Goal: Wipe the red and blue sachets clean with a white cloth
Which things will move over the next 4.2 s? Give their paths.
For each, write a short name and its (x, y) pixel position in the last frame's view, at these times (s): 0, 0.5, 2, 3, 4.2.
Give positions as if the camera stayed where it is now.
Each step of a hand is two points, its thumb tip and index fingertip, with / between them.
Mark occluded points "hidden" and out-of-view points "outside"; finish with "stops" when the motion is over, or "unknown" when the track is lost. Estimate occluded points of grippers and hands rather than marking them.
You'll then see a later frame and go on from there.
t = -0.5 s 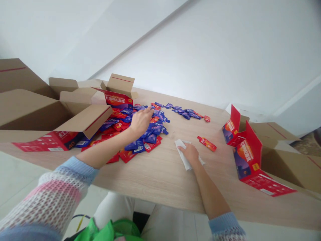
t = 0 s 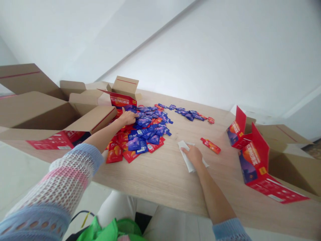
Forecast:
white cloth: (188, 156) (205, 150) (200, 177) (195, 155) (190, 152)
red sachet: (211, 145) (211, 145) (186, 154) (180, 153) (182, 151)
right hand: (182, 147)/(185, 146) (210, 140)/(213, 140) (204, 163)/(205, 172) (198, 142)/(200, 143) (191, 141)/(190, 141)

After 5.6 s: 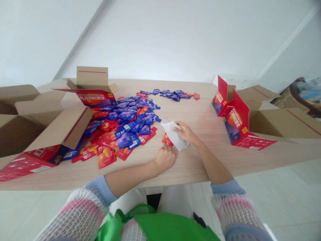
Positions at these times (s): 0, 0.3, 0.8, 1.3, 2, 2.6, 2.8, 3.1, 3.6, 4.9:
white cloth: (176, 135) (164, 134) (181, 129) (170, 133) (192, 132) (174, 133) (181, 135) (191, 131) (174, 135) (174, 136)
red sachet: (168, 140) (169, 130) (169, 133) (170, 128) (169, 133) (169, 127) (168, 133) (169, 133) (167, 130) (162, 139)
left hand: (174, 152)/(171, 150) (175, 148)/(171, 149) (174, 148)/(170, 148) (176, 151)/(170, 151) (171, 146)/(169, 149) (172, 149)/(170, 151) (173, 148)/(170, 151) (173, 148)/(170, 145) (174, 146)/(170, 148) (161, 134)/(165, 131)
right hand: (173, 129)/(170, 127) (163, 140)/(163, 134) (180, 124)/(181, 121) (167, 140)/(165, 138) (185, 124)/(185, 122) (167, 138)/(167, 137) (172, 128)/(172, 126) (184, 122)/(184, 121) (168, 137)/(167, 134) (164, 135)/(163, 132)

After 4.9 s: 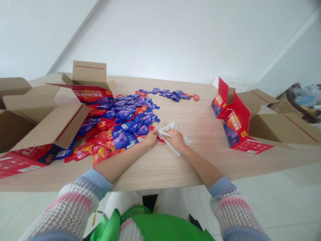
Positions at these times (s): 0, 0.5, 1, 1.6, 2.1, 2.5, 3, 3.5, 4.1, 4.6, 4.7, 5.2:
white cloth: (173, 137) (187, 135) (169, 138) (183, 135) (169, 140) (179, 135) (180, 136) (168, 138) (180, 142) (170, 134) (170, 136) (186, 135)
red sachet: (160, 139) (167, 135) (167, 134) (166, 135) (161, 143) (168, 139) (169, 138) (166, 131) (167, 133) (164, 140) (165, 140) (169, 137)
left hand: (161, 135)/(164, 132) (161, 136)/(166, 135) (161, 134)/(165, 135) (160, 137)/(165, 135) (162, 142)/(166, 139) (163, 139)/(168, 138) (163, 139)/(168, 138) (159, 134)/(164, 133) (164, 138)/(168, 135) stops
right hand: (163, 135)/(162, 132) (180, 126)/(182, 126) (159, 140)/(157, 138) (177, 126)/(179, 126) (160, 137)/(161, 136) (171, 129)/(174, 129) (174, 127)/(175, 127) (158, 141)/(163, 142) (172, 142)/(175, 140) (164, 134)/(167, 134) (159, 140)/(160, 136) (176, 127)/(180, 131)

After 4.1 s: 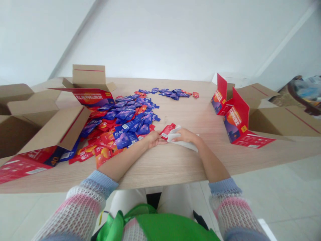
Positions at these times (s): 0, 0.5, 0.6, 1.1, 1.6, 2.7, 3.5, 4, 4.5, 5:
white cloth: (181, 140) (170, 132) (170, 134) (186, 132) (180, 134) (191, 129) (183, 132) (193, 131) (171, 137) (179, 134)
red sachet: (168, 131) (165, 139) (166, 138) (170, 135) (167, 139) (167, 131) (167, 134) (166, 133) (169, 126) (167, 135)
right hand: (173, 140)/(175, 139) (165, 133)/(167, 133) (160, 139)/(161, 134) (176, 126)/(181, 129) (169, 130)/(174, 133) (181, 129)/(184, 130) (171, 127)/(173, 128) (188, 119)/(189, 122) (163, 140)/(163, 135) (170, 127)/(174, 127)

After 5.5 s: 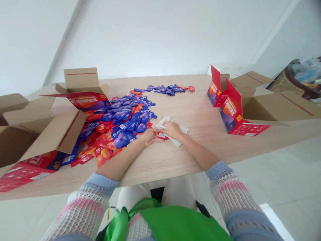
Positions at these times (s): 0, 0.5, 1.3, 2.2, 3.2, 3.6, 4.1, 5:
white cloth: (172, 131) (175, 142) (177, 142) (179, 139) (169, 117) (169, 117) (169, 117) (177, 123)
bunch of blue sachets: (171, 91) (171, 91) (171, 91) (171, 91) (171, 91) (171, 91) (167, 91) (171, 108)
left hand: (160, 137)/(164, 133) (158, 140)/(163, 134) (114, 120)/(122, 114) unknown
right hand: (160, 131)/(161, 129) (164, 145)/(167, 143) (166, 142)/(169, 141) (165, 134)/(167, 133) (177, 103)/(177, 98) (167, 93)/(172, 85) (165, 92)/(166, 93) (179, 117)/(179, 109)

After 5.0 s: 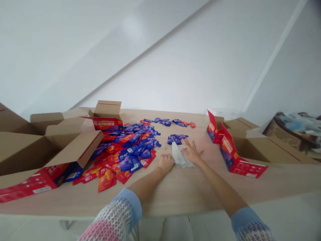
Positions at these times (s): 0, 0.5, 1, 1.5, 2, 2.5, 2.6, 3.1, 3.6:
white cloth: (181, 155) (174, 160) (174, 163) (178, 168) stops
left hand: (172, 163)/(171, 162) (156, 144)/(155, 144) (151, 135)/(150, 134) (141, 114)/(139, 114) (144, 116)/(143, 115) (149, 119)/(145, 118) (151, 119)/(148, 118) (159, 117)/(155, 115) (166, 120)/(162, 117)
right hand: (183, 149)/(184, 141) (171, 173)/(172, 168) (168, 179)/(169, 170) (176, 131)/(178, 129) (175, 126)/(174, 127) (183, 121)/(182, 123) (184, 117)/(184, 119) unknown

